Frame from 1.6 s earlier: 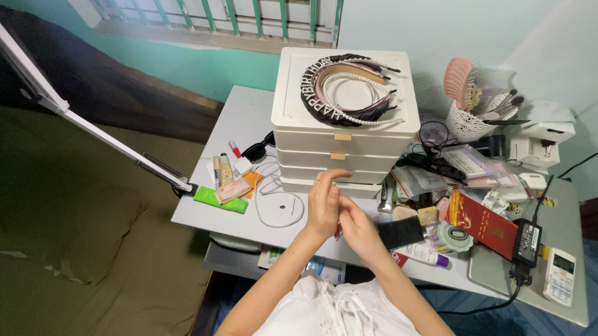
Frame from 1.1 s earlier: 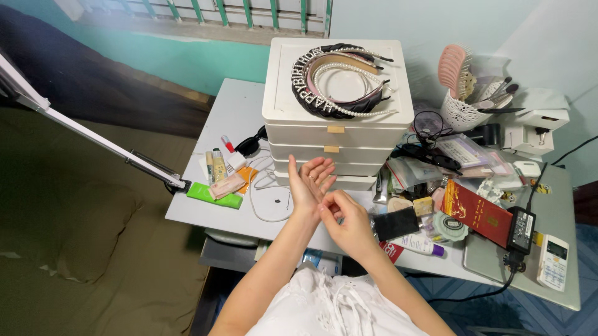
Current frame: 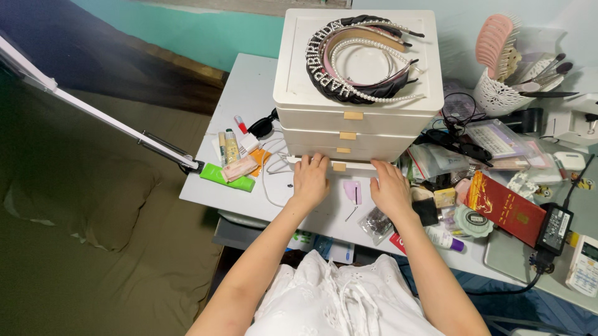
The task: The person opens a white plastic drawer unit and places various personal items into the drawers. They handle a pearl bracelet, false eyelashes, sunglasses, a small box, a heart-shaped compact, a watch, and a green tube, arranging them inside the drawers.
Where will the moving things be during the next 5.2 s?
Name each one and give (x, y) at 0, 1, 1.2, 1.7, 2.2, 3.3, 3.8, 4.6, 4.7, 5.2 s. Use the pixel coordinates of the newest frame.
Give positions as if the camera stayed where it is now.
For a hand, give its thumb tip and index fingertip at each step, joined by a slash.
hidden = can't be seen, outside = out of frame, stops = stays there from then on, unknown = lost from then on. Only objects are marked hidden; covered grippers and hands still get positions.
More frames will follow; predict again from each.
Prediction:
white plastic drawer with tan tab: (352, 122) (352, 122) (352, 122) (352, 122) (352, 122) (352, 122) (352, 122) (358, 118) (358, 121) (356, 146)
white plastic drawer with tan tab: (343, 154) (343, 154) (343, 154) (344, 150) (346, 171) (346, 172) (346, 168) (343, 161) stops
pearl bow hair clip: hidden hidden hidden hidden (308, 160) (337, 172) (394, 157) (381, 140) (381, 137) (327, 124)
left hand: (322, 182)/(326, 160) (280, 182)/(268, 168) (278, 175)/(271, 165) (306, 157)/(302, 139) (310, 189)/(306, 177) (330, 181)/(329, 167) (348, 188)/(349, 172) (345, 108)/(352, 115) (346, 114)/(351, 120) (345, 168)/(350, 170)
right hand: (373, 180)/(374, 162) (361, 190)/(366, 170) (352, 166)/(352, 161) (349, 146)/(346, 151) (352, 189)/(348, 194) (373, 186)/(368, 181) (400, 163)/(407, 156) (388, 151)/(394, 141) (389, 149)/(396, 139) (338, 129)/(338, 117)

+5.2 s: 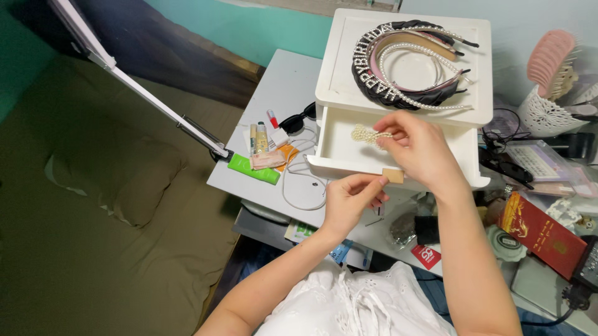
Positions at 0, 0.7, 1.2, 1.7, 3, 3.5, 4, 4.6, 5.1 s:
white plastic drawer with tan tab: (395, 161) (389, 136) stops
pearl bow hair clip: (370, 135) (328, 143) (327, 143) (328, 142) hidden hidden hidden hidden hidden
purple false eyelash box: (540, 161) (540, 161) (540, 161) (540, 161) (540, 161) (540, 161) (548, 168) (561, 166) (596, 179)
left hand: (382, 181)/(385, 183) (309, 157)/(307, 151) (323, 171)/(305, 146) (324, 171)/(305, 145) (344, 153)/(339, 150) (448, 220)/(452, 208) (514, 204)/(536, 178) (481, 210)/(497, 182) (463, 211)/(473, 196)
right hand: (379, 141)/(380, 129) (334, 133)/(325, 122) (343, 145)/(329, 128) (330, 139)/(329, 121) (411, 186)/(423, 160) (492, 225)/(510, 214) (570, 186)/(593, 181) (592, 176)/(584, 179) (593, 213)/outside

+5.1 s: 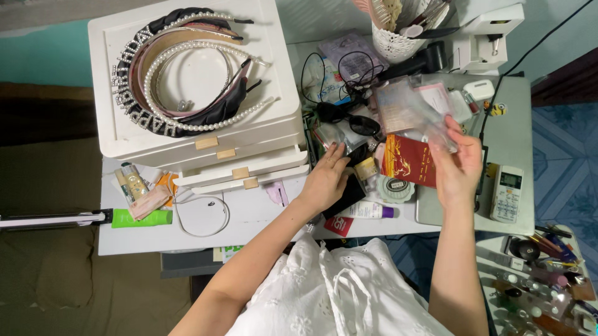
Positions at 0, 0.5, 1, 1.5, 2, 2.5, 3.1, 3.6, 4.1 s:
white plastic drawer with tan tab: (227, 158) (227, 158) (235, 164) (241, 189) (237, 197) (237, 190) stops
purple false eyelash box: (422, 114) (383, 151) (344, 184) (328, 228) (230, 204) (206, 184) stops
left hand: (344, 179)/(347, 160) (301, 208)/(301, 193) (214, 178)/(230, 175) (228, 221)/(243, 218) (219, 245)/(230, 242) (182, 251)/(127, 238) (202, 248)/(125, 248) (200, 242)/(120, 240) (194, 240)/(125, 234)
right hand: (435, 144)/(450, 134) (392, 183)/(405, 174) (347, 216)/(361, 209) (362, 255)/(364, 238) (225, 223)/(234, 208) (195, 221)/(205, 184) (204, 204)/(209, 185) (194, 205)/(214, 207) (180, 222)/(209, 221)

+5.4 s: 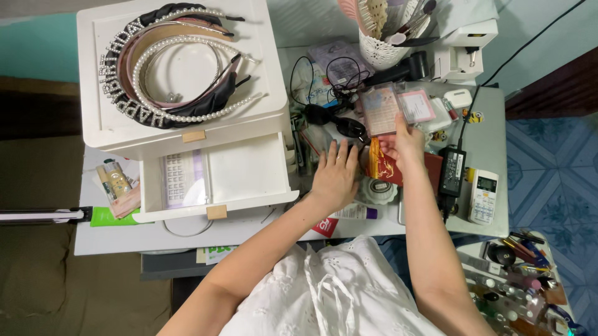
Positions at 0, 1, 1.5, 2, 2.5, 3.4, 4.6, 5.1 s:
pink false eyelash box: (380, 110) (348, 133) (276, 215) (233, 209) (205, 173) (175, 193) (176, 180) (176, 180)
left hand: (356, 184)/(352, 146) (300, 197)/(299, 177) (220, 273)/(208, 267) (147, 258)/(142, 244) (159, 257)/(147, 247) (152, 257)/(147, 239) (185, 236)/(188, 215) (350, 222)/(344, 212)
right hand: (398, 115)/(388, 130) (354, 186)/(342, 170) (286, 278)/(265, 190) (239, 226)/(240, 200) (202, 184)/(211, 167) (174, 245)/(184, 198) (273, 228)/(278, 199) (356, 167)/(365, 148)

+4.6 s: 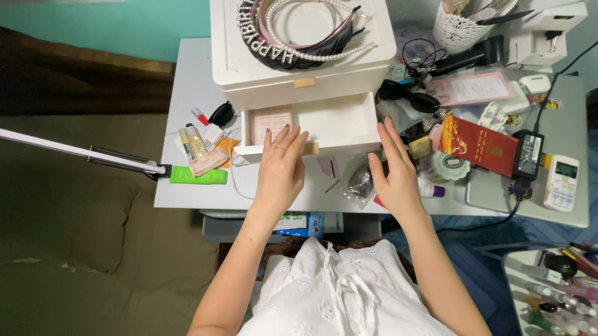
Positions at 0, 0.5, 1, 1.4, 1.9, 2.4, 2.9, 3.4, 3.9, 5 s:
white plastic drawer with tan tab: (306, 91) (306, 91) (306, 91) (306, 91) (306, 91) (306, 91) (308, 86) (314, 112) (313, 119) (314, 111)
black oval sunglasses: (409, 96) (409, 96) (414, 89) (426, 96) (439, 101) (468, 83) (430, 74) (399, 72) (329, 110) (339, 86)
left hand: (295, 156)/(304, 133) (448, 159)/(441, 151) (426, 148)/(416, 121) (435, 150)/(429, 135) (419, 138)/(419, 125) (377, 118)/(373, 107) (307, 78)/(312, 80) (311, 128)/(315, 132) (309, 140)/(313, 143) (311, 136)/(314, 138)
right hand: (374, 157)/(384, 127) (444, 121)/(454, 103) (424, 103)/(438, 88) (442, 92)/(442, 94) (482, 94)/(466, 106) (458, 108)/(466, 99) (462, 81)/(465, 73) (436, 65)/(434, 59) (348, 92)/(347, 86) (356, 103)/(342, 91)

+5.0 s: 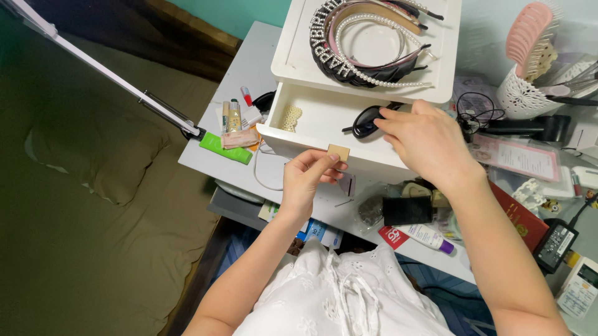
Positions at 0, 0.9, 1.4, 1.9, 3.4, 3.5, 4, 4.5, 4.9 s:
black oval sunglasses: (377, 119) (401, 128) stops
small yellow box: (440, 198) (440, 198) (440, 198) (440, 198) (459, 187) (451, 186) (423, 173) (394, 158) (342, 115)
left hand: (334, 156)/(336, 159) (333, 156)/(336, 159) (336, 155)/(339, 159) (404, 206)/(406, 201) (457, 168)/(461, 179) (435, 159)/(454, 180) (429, 203)/(430, 152) (413, 171)/(390, 135) (315, 101)/(306, 100)
right hand: (387, 141)/(378, 125) (401, 131)/(395, 125) (401, 139)/(398, 135) (492, 189)/(485, 188) (457, 204)/(500, 172) (448, 203)/(490, 171) (432, 211)/(462, 158) (417, 180)/(443, 143) (347, 128)/(353, 105)

